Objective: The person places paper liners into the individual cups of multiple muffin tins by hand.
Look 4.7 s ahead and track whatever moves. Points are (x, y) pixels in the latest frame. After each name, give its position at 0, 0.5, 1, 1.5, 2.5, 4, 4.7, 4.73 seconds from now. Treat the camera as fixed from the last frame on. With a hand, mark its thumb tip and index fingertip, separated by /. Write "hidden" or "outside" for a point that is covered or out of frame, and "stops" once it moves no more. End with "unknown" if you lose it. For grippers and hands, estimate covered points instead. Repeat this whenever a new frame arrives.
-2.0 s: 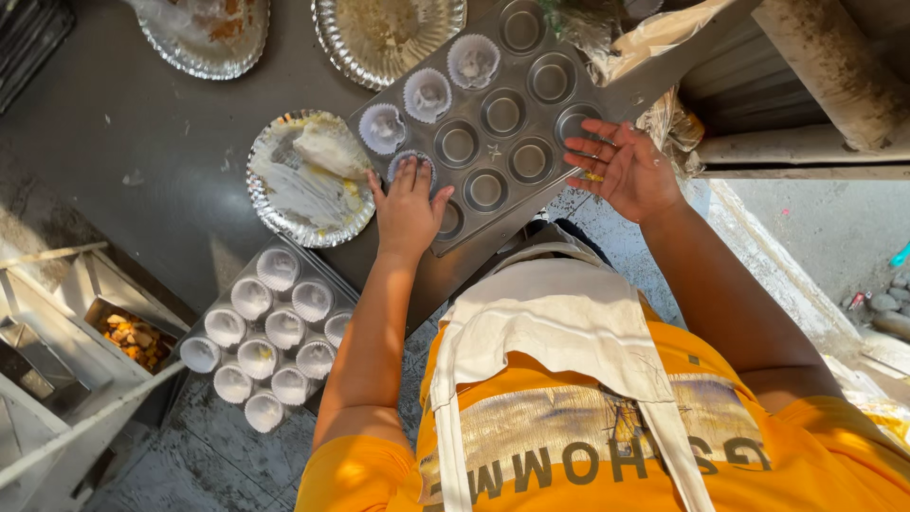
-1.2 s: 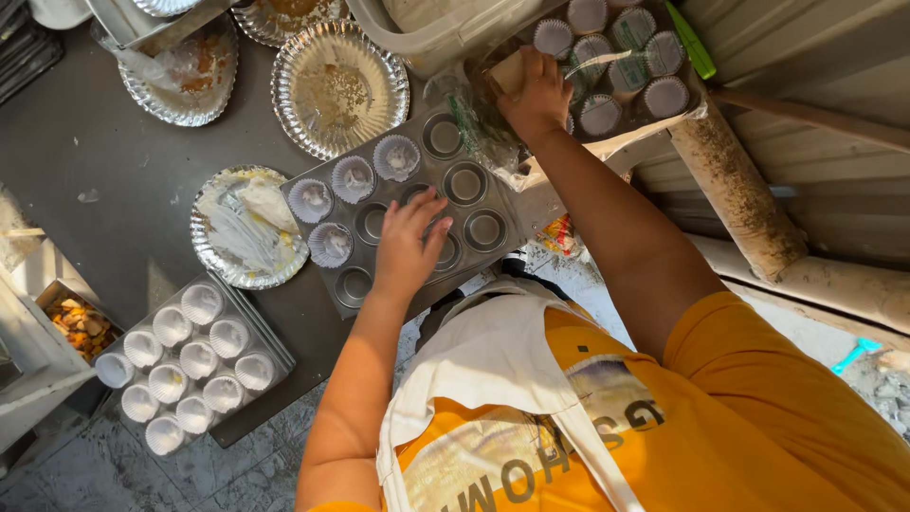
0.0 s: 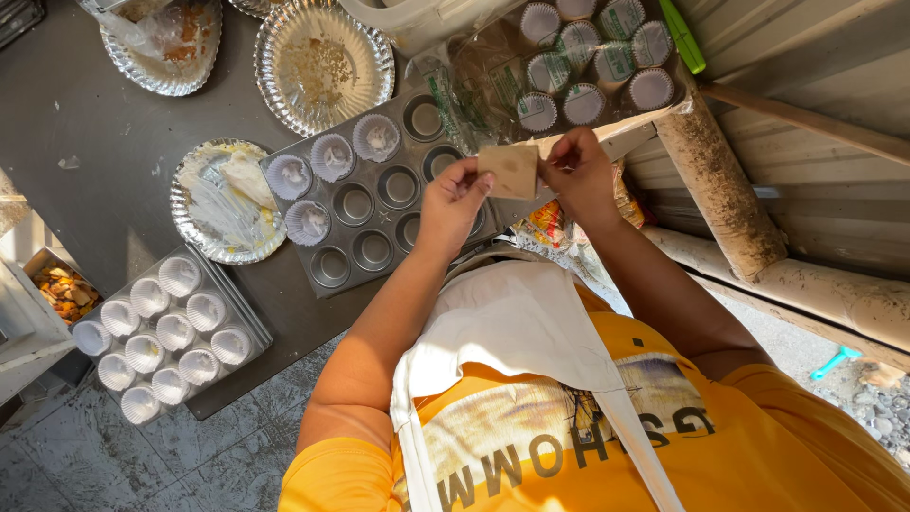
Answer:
brown cardboard tube: (508, 171) (525, 167) (563, 104) (565, 39) stops
stack of white paper liners: hidden (484, 169) (462, 175) (438, 204) (408, 243) (477, 228) (420, 235) (415, 236)
white paper liner: hidden hidden hidden hidden (207, 188) (381, 179) (371, 184) (371, 184)
left hand: (490, 178)/(492, 164) (507, 206)/(492, 179) (467, 200)/(458, 188) (441, 225)/(435, 214) (237, 195)/(238, 192) (396, 198)/(399, 185) (418, 274)/(416, 253) (412, 274)/(412, 256)
right hand: (540, 164)/(557, 154) (532, 185)/(531, 165) (565, 122)/(578, 110) (476, 176)/(461, 157) (411, 219)/(397, 224) (490, 205)/(467, 202) (427, 210)/(405, 217) (422, 212)/(400, 219)

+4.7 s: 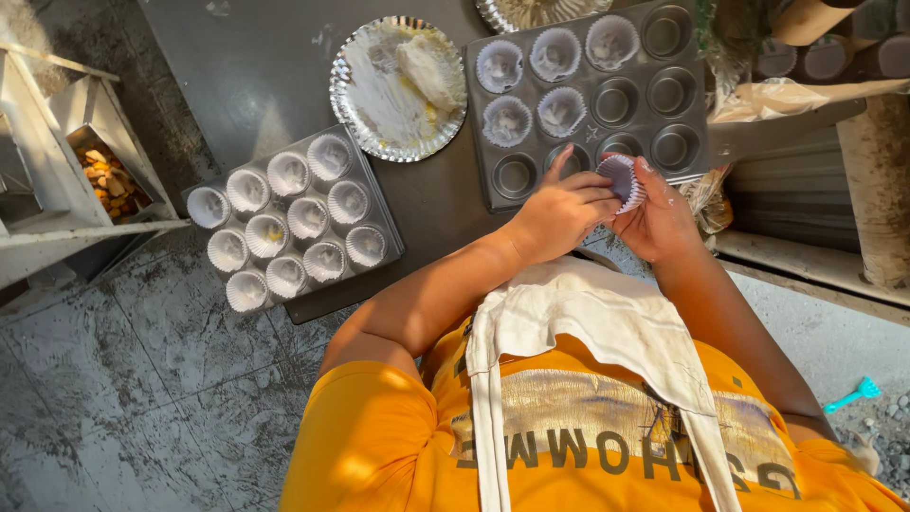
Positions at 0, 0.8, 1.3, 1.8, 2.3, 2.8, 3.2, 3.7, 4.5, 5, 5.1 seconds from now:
stack of white paper liners: (619, 182) (580, 194) (594, 206) (610, 193) (611, 185) (595, 192) (557, 178) (559, 173) (555, 179) (617, 187) (634, 191)
white paper liner: hidden (402, 95) (423, 113) (418, 139) (502, 167) stops
white paper liner: hidden hidden hidden hidden hidden hidden hidden (346, 50) (358, 57) (516, 92) (577, 84)
left hand: (604, 221)/(616, 202) (424, 110)/(426, 112) (431, 130)/(433, 116) (414, 134)/(424, 132) (507, 192)/(516, 177) (538, 207)/(541, 180) (547, 206)/(548, 198) (364, 68)/(365, 68) (369, 76)/(370, 65) (506, 103)/(512, 91) (565, 107)/(579, 98)
right hand: (645, 158)/(608, 158) (603, 169)/(569, 168) (617, 183)/(589, 177) (633, 171)/(602, 165) (631, 163)/(599, 159) (612, 170)/(583, 169) (577, 152)/(545, 161) (583, 147)/(547, 152) (578, 155)/(548, 155) (647, 169)/(612, 162) (665, 175)/(628, 168)

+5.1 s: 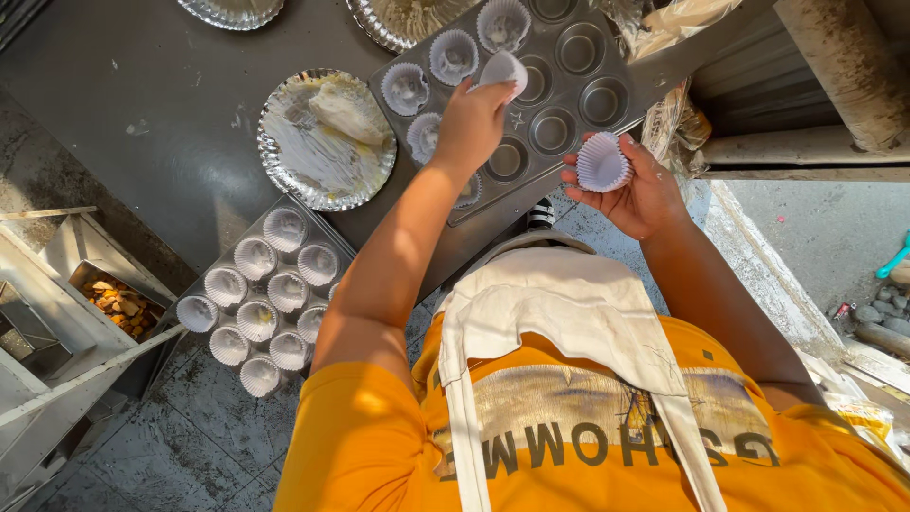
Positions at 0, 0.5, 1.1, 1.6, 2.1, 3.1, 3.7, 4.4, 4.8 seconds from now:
stack of white paper liners: (603, 162) (672, 130) (666, 81) (665, 98) (675, 73) (510, 131) (533, 118) (560, 121) (641, 123)
white paper liner: (503, 75) (527, 75) stops
white paper liner: hidden hidden hidden hidden hidden hidden (325, 89) (335, 124) (389, 95)
left hand: (502, 104)/(512, 89) (541, 115)/(537, 91) (471, 149)/(464, 132) (565, 122)/(541, 112) (568, 126)/(541, 99) (513, 162)/(520, 140) (337, 106)/(337, 100) (347, 136)/(349, 128) (380, 108)/(389, 94)
right hand: (627, 135)/(588, 140) (704, 102)/(661, 106) (672, 53)/(648, 67) (674, 72)/(651, 83) (706, 43)/(666, 46) (525, 96)/(497, 120) (551, 79)/(513, 106) (585, 84)/(540, 107) (680, 89)/(624, 108)

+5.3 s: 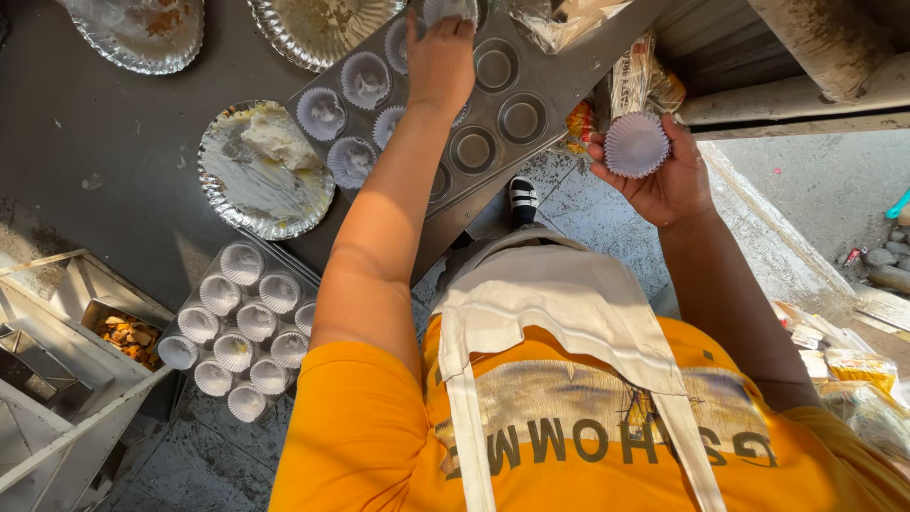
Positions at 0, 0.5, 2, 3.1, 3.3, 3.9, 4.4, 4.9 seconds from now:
stack of white paper liners: (636, 145) (626, 145) (411, 176) (444, 163) (444, 163) (455, 165) (486, 145) (518, 146)
white paper liner: (449, 11) (457, 11) (429, 6) stops
white paper liner: hidden hidden hidden (258, 129) (265, 121) (281, 170) (232, 190) (281, 193)
left hand: (463, 44)/(470, 25) (497, 40)/(471, 28) (415, 223)/(418, 208) (275, 140)/(272, 127) (282, 139)/(278, 126) (291, 189)/(298, 172) (240, 191)/(240, 186) (300, 205)/(300, 199)
right hand: (676, 111)/(612, 127) (661, 110)/(600, 127) (417, 134)/(394, 173) (459, 127)/(424, 151) (458, 127)/(422, 151) (469, 127)/(432, 154) (503, 102)/(461, 133) (538, 107)/(494, 132)

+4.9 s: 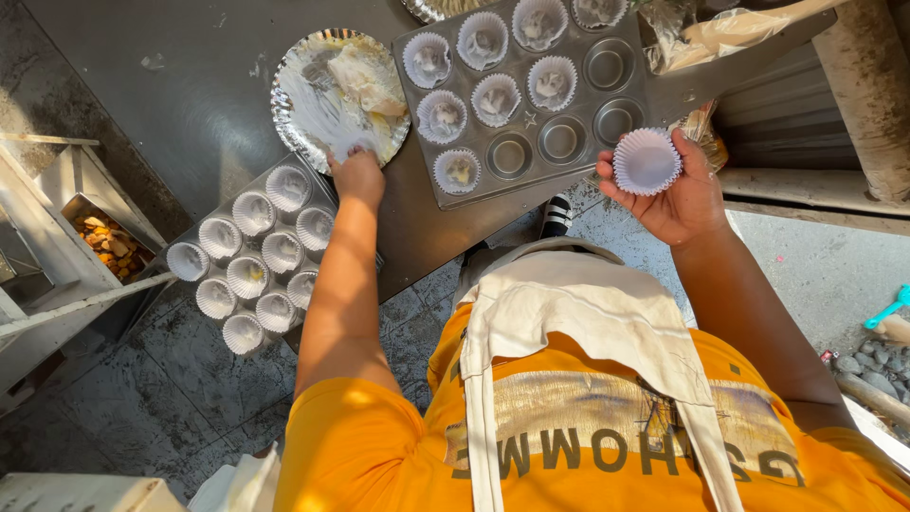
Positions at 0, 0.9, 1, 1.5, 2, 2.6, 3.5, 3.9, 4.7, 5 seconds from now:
stack of white paper liners: (646, 161) (735, 170) (730, 166) (662, 126) (579, 119) (581, 159) (628, 167) (648, 178) (586, 158) (568, 145)
white paper liner: (357, 144) (599, 69) (599, 69) (592, 44) stops
white paper liner: hidden hidden hidden hidden (557, 100) (339, 92) (459, 120) (502, 132) (484, 128) (484, 128)
left hand: (373, 160)/(372, 156) (595, 105)/(592, 95) (604, 111)/(593, 94) (646, 167)/(663, 139) (555, 140)/(549, 127) (359, 115)/(357, 106) (452, 127)/(460, 125) (502, 154)/(503, 138) (571, 192)/(586, 181) (541, 175)/(529, 165)
right hand: (682, 129)/(625, 141) (785, 144)/(718, 144) (783, 137)/(708, 141) (703, 94)/(653, 109) (600, 83)/(558, 95) (608, 136)/(570, 139) (661, 138)/(613, 143) (682, 151)/(634, 154) (612, 131)/(583, 140) (586, 114)/(550, 124)

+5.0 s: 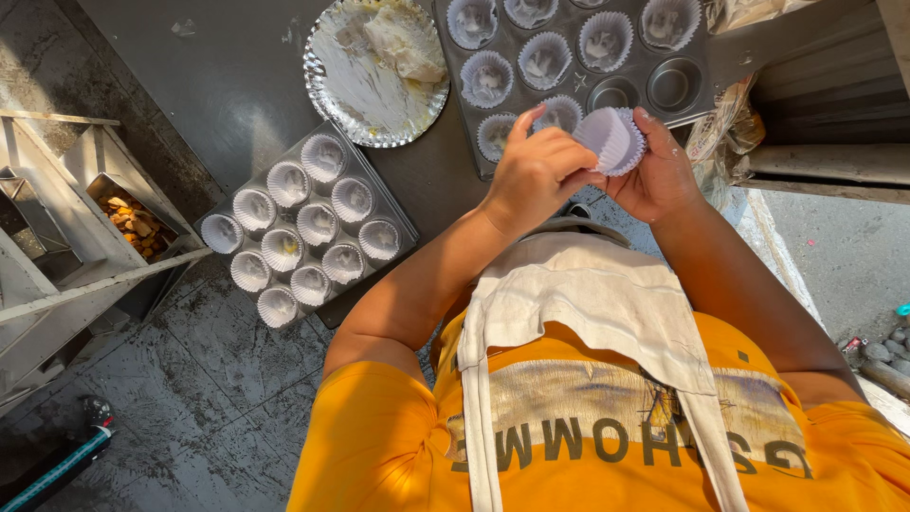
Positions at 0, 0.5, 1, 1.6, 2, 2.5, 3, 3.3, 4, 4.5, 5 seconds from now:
stack of white paper liners: (623, 141) (618, 155) (621, 161) (631, 154) (681, 164) (726, 190) (659, 159) (596, 140) (596, 137) (662, 138) (764, 188)
white paper liner: (600, 139) (317, 36) (332, 46) (365, 97) (418, 83) (573, 115) (590, 105) stops
white paper liner: hidden hidden hidden hidden hidden hidden hidden hidden (353, 15) (346, 58) (651, 74)
left hand: (597, 174)/(586, 164) (332, 51)/(331, 46) (343, 64)/(340, 44) (377, 119)/(382, 110) (401, 97)/(412, 85) (575, 147)/(580, 128) (624, 197)/(655, 170) (579, 174)/(592, 164) (367, 44)/(371, 38) (364, 71)/(365, 65) (644, 86)/(648, 78)
right hand: (645, 108)/(605, 118) (651, 127)/(601, 137) (654, 133)/(604, 141) (668, 124)/(615, 133) (723, 135)/(661, 142) (777, 165)/(709, 163) (693, 131)/(650, 137) (625, 107)/(591, 116) (633, 106)/(581, 117) (710, 112)/(651, 110) (826, 174)/(754, 157)

